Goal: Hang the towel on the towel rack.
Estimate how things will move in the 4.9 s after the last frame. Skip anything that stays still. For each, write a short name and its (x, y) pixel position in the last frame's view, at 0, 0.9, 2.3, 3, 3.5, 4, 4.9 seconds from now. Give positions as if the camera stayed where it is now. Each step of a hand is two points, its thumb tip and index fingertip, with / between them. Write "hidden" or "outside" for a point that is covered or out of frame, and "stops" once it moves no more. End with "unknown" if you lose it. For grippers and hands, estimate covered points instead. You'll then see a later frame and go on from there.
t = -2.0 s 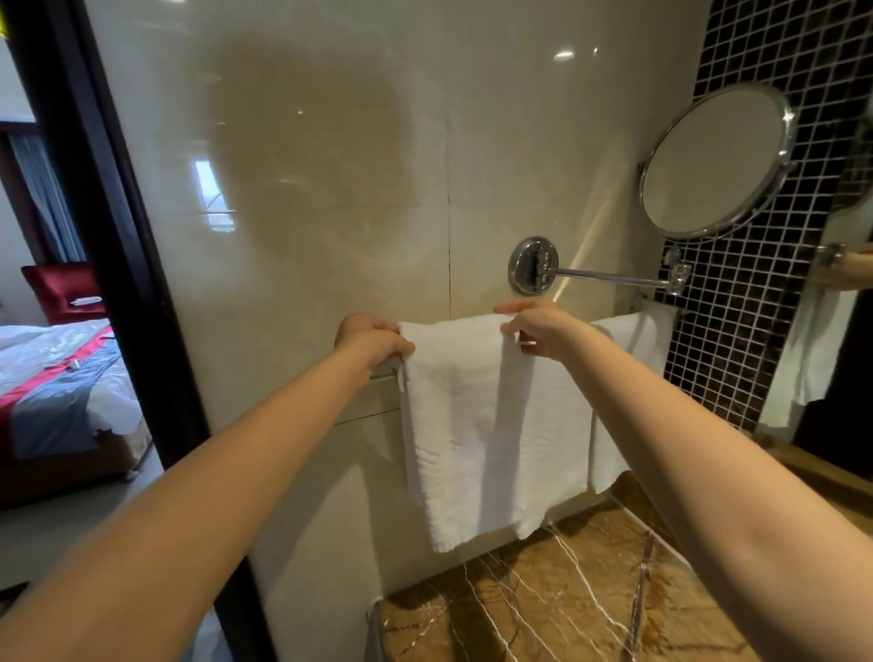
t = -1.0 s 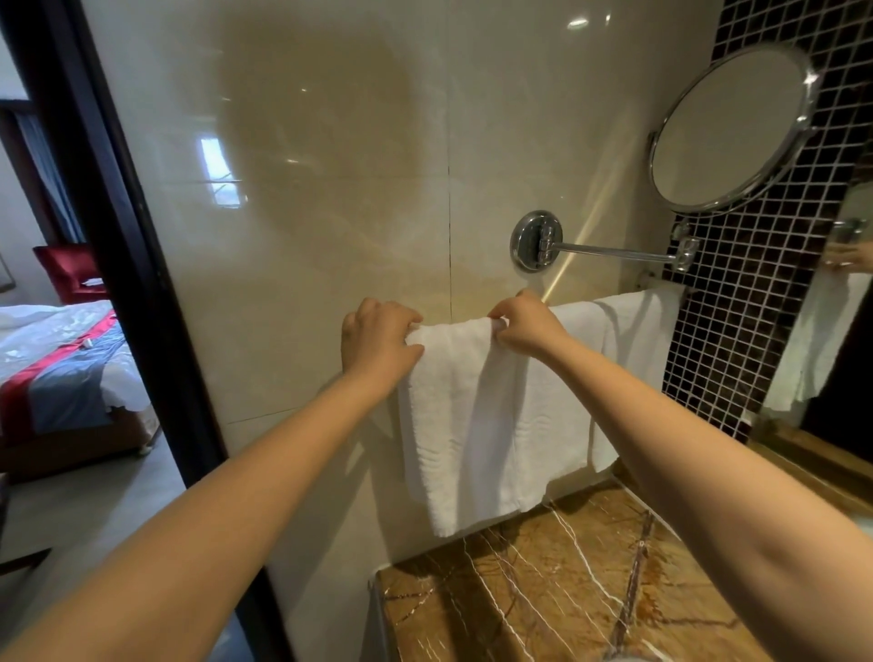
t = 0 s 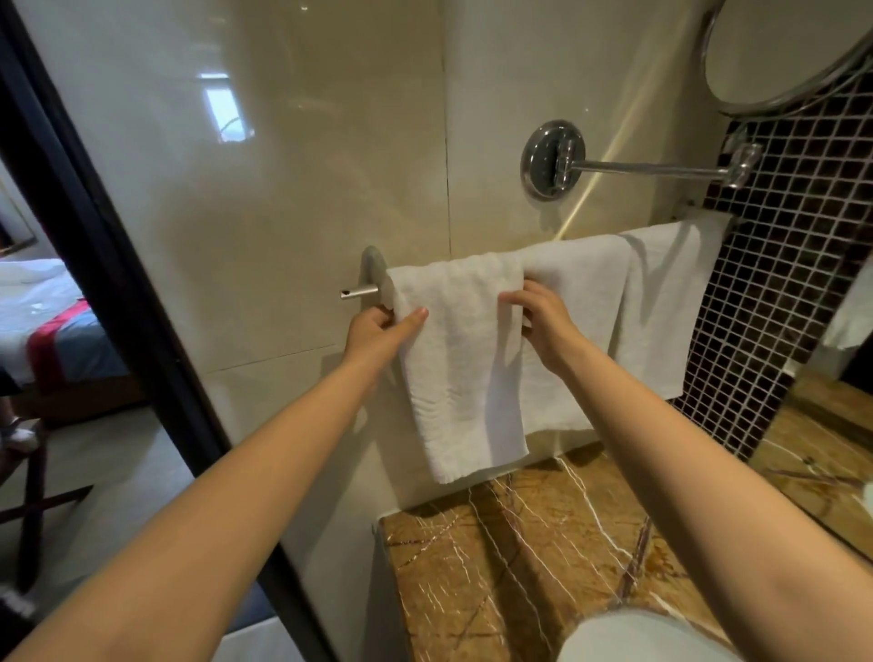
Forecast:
white hand towel: (464, 363) (470, 373) (483, 401) stops
left hand: (423, 311)/(415, 310) (430, 369)/(429, 371) (479, 490)/(470, 485) (487, 521)/(477, 509) (481, 529)/(473, 518) (483, 531)/(475, 526) (478, 541)/(465, 540)
right hand: (498, 299)/(493, 291) (504, 362)/(506, 368) (523, 467)/(526, 463) (536, 499)/(536, 496) (538, 502)/(537, 506) (556, 487)/(543, 503) (541, 531)/(550, 523)

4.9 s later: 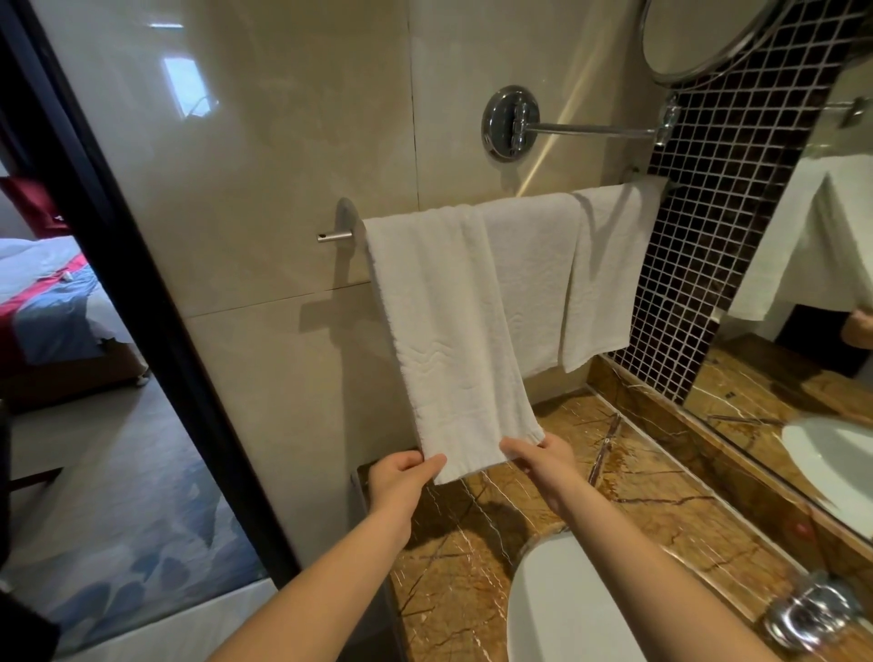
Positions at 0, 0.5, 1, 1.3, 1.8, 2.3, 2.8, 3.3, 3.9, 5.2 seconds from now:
white hand towel: (447, 341) (445, 339) (439, 333) (435, 322) (436, 319) (430, 326) (434, 303) (436, 317) stops
left hand: (444, 457)/(433, 460) (437, 460)/(427, 450) (420, 456)/(407, 447) (383, 371)/(390, 357) (385, 227)/(386, 207) (376, 222)/(379, 215) (443, 209)/(441, 185) (491, 216)/(493, 201) (488, 223)/(489, 204) (583, 203)/(582, 191)
right hand: (499, 450)/(508, 445) (465, 440)/(464, 451) (414, 442)/(412, 455) (414, 433)/(408, 440) (412, 426)/(408, 432) (403, 435)/(400, 444) (486, 420)/(478, 420) (495, 378)/(480, 375) (497, 395)/(485, 401) (555, 351)/(538, 353)

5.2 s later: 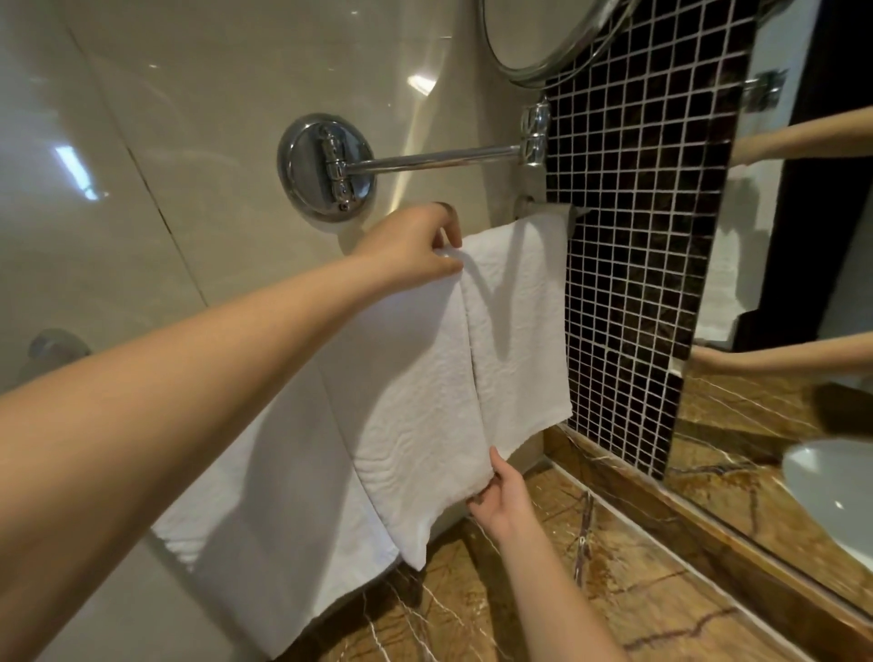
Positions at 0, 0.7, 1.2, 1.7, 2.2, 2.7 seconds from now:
white hand towel: (273, 512) (273, 512) (273, 512) (273, 512) (257, 481) (258, 491)
left hand: (460, 261)/(456, 243) (428, 264)/(424, 241) (393, 281)/(381, 279) (343, 300)/(329, 306) (208, 352)/(197, 343) (136, 373)/(151, 375)
right hand: (485, 448)/(467, 450) (556, 430)/(573, 418) (489, 297)/(453, 237) (436, 324)/(377, 258) (337, 368)/(269, 279) (271, 392)/(204, 308)

